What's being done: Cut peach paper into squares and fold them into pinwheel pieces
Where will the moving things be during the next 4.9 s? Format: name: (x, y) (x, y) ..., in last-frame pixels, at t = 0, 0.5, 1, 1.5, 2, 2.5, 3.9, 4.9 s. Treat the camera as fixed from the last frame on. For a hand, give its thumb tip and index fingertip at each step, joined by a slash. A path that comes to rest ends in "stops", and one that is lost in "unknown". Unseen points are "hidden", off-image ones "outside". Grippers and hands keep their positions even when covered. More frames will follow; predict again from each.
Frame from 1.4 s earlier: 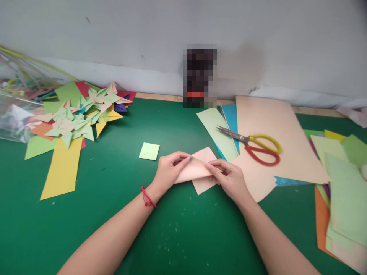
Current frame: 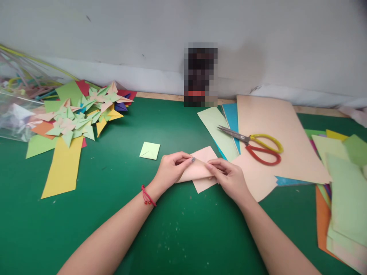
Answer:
peach paper square folded into a triangle: (194, 171) (194, 171) (194, 171) (194, 171) (197, 178) (198, 179) (201, 186) (211, 170)
left hand: (193, 160)/(193, 161) (192, 159)/(193, 161) (192, 160)/(193, 161) (193, 159)/(193, 162) (195, 166)/(197, 168) (199, 168)/(200, 169) (198, 174)/(199, 177) (195, 159)/(190, 162)
right hand: (208, 166)/(206, 167) (209, 166)/(206, 168) (208, 167)/(206, 168) (208, 167)/(206, 168) (205, 171)/(201, 174) (205, 170)/(202, 173) (202, 172)/(200, 174) (219, 157)/(218, 158)

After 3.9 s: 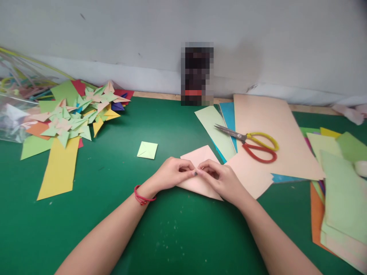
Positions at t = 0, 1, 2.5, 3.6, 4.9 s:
peach paper square folded into a triangle: (199, 184) (208, 168) (207, 168) (201, 170) (201, 169)
left hand: (196, 173)/(196, 176) (192, 157)/(188, 161) (200, 166)/(197, 170) (191, 160)/(193, 161) (181, 154)/(182, 158)
right hand: (200, 171)/(198, 173) (216, 155)/(215, 157) (217, 157)/(217, 158) (211, 162)/(210, 163) (212, 162)/(211, 163)

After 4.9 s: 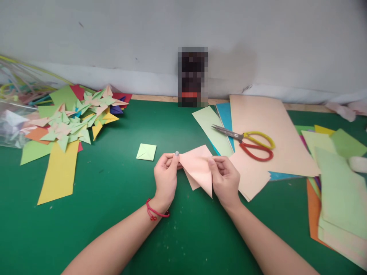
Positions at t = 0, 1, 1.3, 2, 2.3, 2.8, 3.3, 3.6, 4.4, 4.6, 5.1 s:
left hand: (179, 155)/(180, 159) (191, 160)/(192, 156) (199, 168)/(199, 163) (199, 167)/(198, 162) (199, 166)/(198, 164) (200, 167)/(201, 174) (192, 160)/(196, 184) (187, 158)/(192, 161) (178, 154)/(188, 157) (176, 155)/(188, 157) (198, 166)/(198, 184)

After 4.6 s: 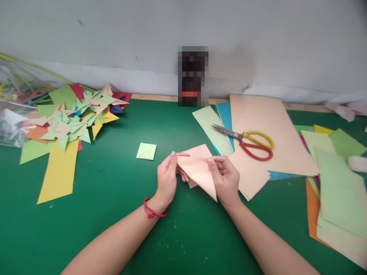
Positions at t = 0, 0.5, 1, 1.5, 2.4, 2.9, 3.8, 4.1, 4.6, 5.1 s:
left hand: (175, 154)/(188, 157) (198, 165)/(197, 183) (201, 169)/(200, 173) (204, 174)/(200, 182) (204, 172)/(198, 195) (205, 174)/(203, 191) (204, 175)/(205, 165) (202, 174)/(202, 165) (203, 179)/(204, 192) (206, 181)/(204, 184)
right hand: (209, 161)/(209, 163) (209, 162)/(209, 163) (207, 164)/(207, 165) (212, 161)/(210, 162) (212, 161)/(212, 162) (212, 161)/(211, 162) (207, 166)/(207, 167) (206, 168)/(205, 169) (211, 162)/(211, 163) (212, 163)/(212, 164)

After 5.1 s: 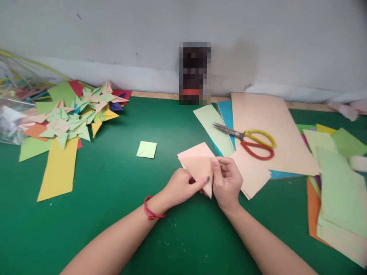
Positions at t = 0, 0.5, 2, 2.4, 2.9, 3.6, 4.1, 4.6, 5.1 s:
left hand: (206, 180)/(205, 182) (210, 179)/(209, 192) (205, 172)/(205, 191) (210, 183)/(206, 191) (209, 179)/(212, 171) (209, 185)/(211, 179) (210, 189)/(212, 183) (212, 192)/(213, 186) (211, 194)/(209, 188)

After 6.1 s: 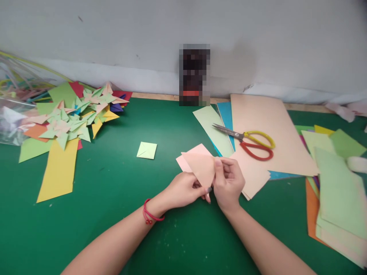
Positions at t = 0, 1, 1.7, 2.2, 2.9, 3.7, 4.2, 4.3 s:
left hand: (209, 189)/(212, 198) (212, 199)/(213, 195) (210, 196)/(210, 201) (210, 195)/(212, 203) (208, 179)/(205, 182) (199, 167)/(196, 178) (193, 162)/(193, 157) (193, 162)/(192, 158)
right hand: (217, 162)/(216, 161) (216, 162)/(215, 162) (216, 162)/(216, 162) (217, 161)/(216, 161) (212, 163)/(211, 164) (213, 162)/(212, 162) (209, 163)/(209, 163) (208, 164)/(207, 164)

